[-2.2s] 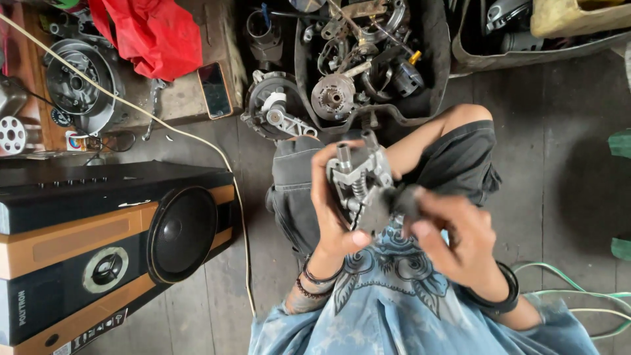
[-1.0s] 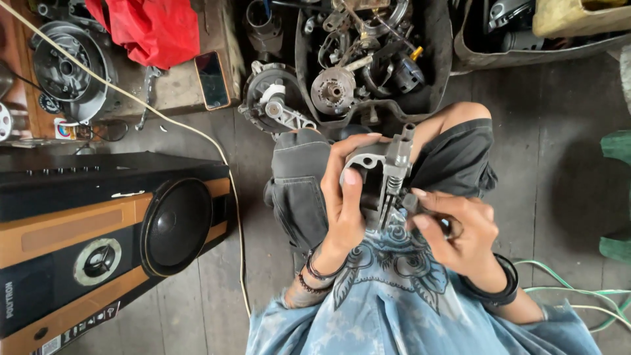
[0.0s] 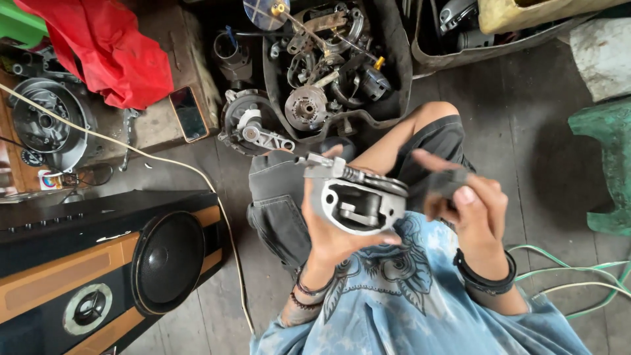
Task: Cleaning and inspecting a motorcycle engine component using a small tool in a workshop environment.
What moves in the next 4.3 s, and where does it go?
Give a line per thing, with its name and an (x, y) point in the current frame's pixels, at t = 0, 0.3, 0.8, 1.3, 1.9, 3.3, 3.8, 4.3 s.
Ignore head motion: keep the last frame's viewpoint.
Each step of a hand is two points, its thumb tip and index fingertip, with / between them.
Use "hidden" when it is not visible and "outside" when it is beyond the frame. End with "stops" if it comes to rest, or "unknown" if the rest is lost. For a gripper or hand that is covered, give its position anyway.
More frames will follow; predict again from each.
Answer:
silver metal engine component with spring: (355, 200) (364, 210) (363, 217) (357, 225) (323, 238) (298, 220) (330, 213) (345, 207)
small black cleaning brush: (446, 184) (424, 199) (408, 206) (424, 215) (403, 211) (415, 200) (448, 180) (407, 192)
left hand: (401, 252)/(330, 148) (412, 235)/(340, 165) (414, 241)/(350, 186) (403, 246)/(341, 192) (374, 259)/(297, 205) (348, 261)/(267, 198) (378, 257)/(306, 183) (398, 236)/(323, 182)
right hand: (458, 188)/(421, 163) (427, 209)/(432, 195) (408, 204)/(416, 203) (426, 219)/(436, 209) (412, 211)/(419, 204) (421, 217)/(420, 200) (452, 197)/(454, 178) (411, 209)/(419, 200)

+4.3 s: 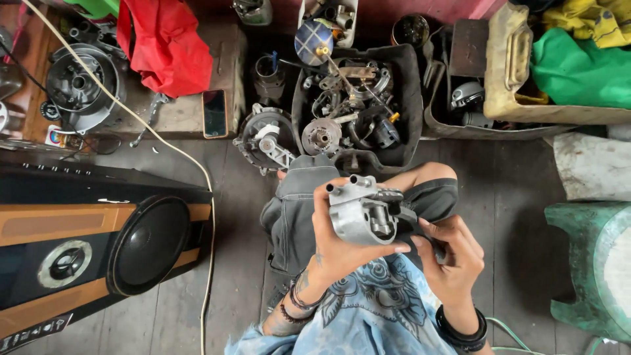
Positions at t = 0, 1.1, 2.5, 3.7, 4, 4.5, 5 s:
silver metal engine component with spring: (364, 211) (365, 200) (381, 204) (373, 201) stops
small black cleaning brush: (412, 220) (404, 212) (409, 208) (390, 222) (393, 222) (388, 227) (388, 226)
left hand: (405, 248)/(350, 184) (401, 234)/(352, 173) (375, 212)/(372, 163) (348, 185)/(369, 162) (351, 187)/(374, 163) (345, 187)/(368, 162) (351, 188)/(372, 162)
right hand: (413, 237)/(422, 229) (409, 226)/(411, 215) (421, 226)/(415, 216) (397, 240)/(396, 224) stops

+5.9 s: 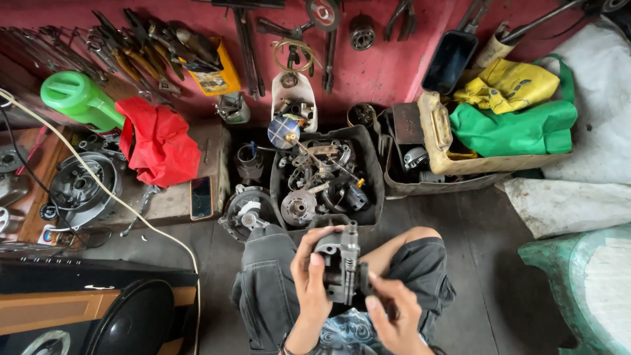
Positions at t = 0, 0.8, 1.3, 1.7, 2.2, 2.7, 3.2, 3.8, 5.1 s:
small black cleaning brush: (366, 281) (365, 292) (364, 289) (365, 286) (368, 290) (362, 294) (358, 299) (368, 285) (355, 285)
left hand: (322, 255)/(335, 231) (320, 248)/(338, 228) (318, 246)/(336, 227) (321, 247)/(338, 227) (322, 252)/(339, 231) (313, 247)/(330, 229) (308, 247)/(328, 229) (317, 253)/(337, 235) (303, 246)/(324, 230)
right hand: (372, 302)/(372, 280) (371, 311)/(371, 290) (372, 308)/(372, 286) (374, 307)/(374, 285) (376, 309)/(376, 288) (371, 313)/(371, 295) (368, 317)/(369, 299) (376, 304)/(376, 284) (367, 302)/(364, 286)

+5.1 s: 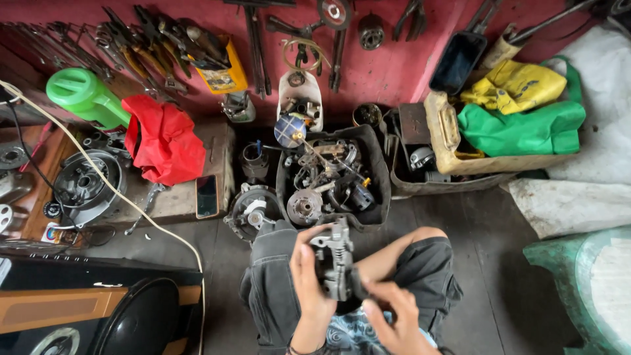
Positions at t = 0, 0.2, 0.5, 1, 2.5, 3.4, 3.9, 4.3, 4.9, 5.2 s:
silver metal engine component with spring: (334, 260) (349, 266) (339, 264) (345, 271) (352, 267) (353, 267) (350, 269) (351, 277) (352, 279) (334, 273)
small black cleaning brush: (358, 286) (377, 270) (361, 285) (366, 280) (403, 245) (403, 245) (405, 246) (408, 243) (380, 281) (357, 296)
left hand: (306, 246)/(327, 230) (324, 251)/(341, 238) (313, 252)/(333, 232) (329, 253)/(341, 238) (351, 270)/(356, 252) (343, 277)/(351, 256) (329, 261)/(346, 252) (338, 273)/(347, 259) (333, 267)/(347, 258) (309, 258)/(326, 247)
right hand: (369, 303)/(367, 287) (380, 293)/(381, 275) (370, 304)/(368, 285) (374, 295)/(373, 280) (369, 293)/(381, 276) (384, 272)/(392, 263) (388, 263)/(395, 258) (398, 263)/(403, 258) (380, 287)/(387, 292) (362, 301)/(371, 305)

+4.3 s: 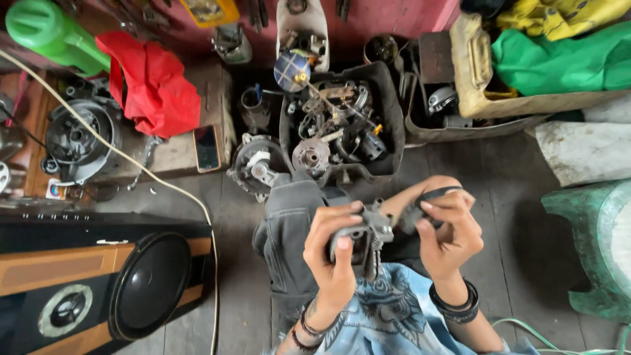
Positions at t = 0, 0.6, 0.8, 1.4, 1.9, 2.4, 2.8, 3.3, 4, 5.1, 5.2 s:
silver metal engine component with spring: (366, 239) (368, 240) (347, 233) (361, 238) (370, 240) (367, 238) (366, 238) (362, 238) (362, 235) (362, 239) (350, 232)
small black cleaning brush: (430, 198) (395, 237) (370, 251) (387, 238) (395, 231) (391, 235) (390, 232) (386, 241) (382, 244) (382, 248) (372, 255)
left hand: (352, 235)/(362, 219) (346, 228)/(361, 216) (319, 217)/(338, 205) (340, 217)/(358, 209) (347, 221)/(365, 213) (344, 220)/(363, 213) (340, 219)/(360, 211) (340, 219)/(359, 212) (342, 217)/(359, 207) (343, 223)/(357, 214) (330, 218)/(345, 208)
right hand: (417, 219)/(423, 214) (395, 243)/(402, 248) (375, 257)/(384, 261) (388, 246)/(396, 251) (397, 240)/(399, 245) (393, 243)/(399, 249) (393, 240)/(399, 246) (389, 247)/(397, 254) (387, 250)/(397, 254) (386, 252)/(396, 257) (377, 260)/(387, 263)

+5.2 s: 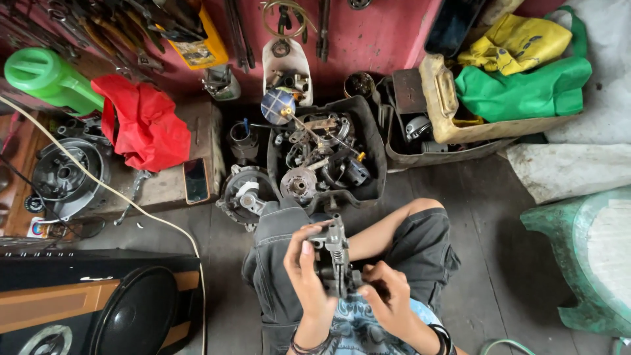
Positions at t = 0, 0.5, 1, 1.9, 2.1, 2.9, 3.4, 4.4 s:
silver metal engine component with spring: (332, 256) (328, 253) (337, 255) (326, 245) (323, 248) (332, 251) (344, 243) (338, 237)
small black cleaning brush: (357, 280) (352, 273) (358, 262) (370, 252) (358, 260) (368, 259) (388, 247) (382, 255)
left hand: (313, 244)/(327, 234) (303, 239)/(321, 226) (310, 238)/(329, 224) (303, 228)/(322, 213) (306, 231)/(324, 216) (309, 238)/(328, 224) (336, 244)/(332, 196) (322, 234)/(335, 203)
right hand: (362, 285)/(372, 287) (359, 281)/(367, 280) (366, 267)/(373, 270) (380, 269)/(382, 248) (369, 276)/(366, 256) (374, 275)/(377, 252) (386, 264)/(391, 239) (388, 274)/(393, 256)

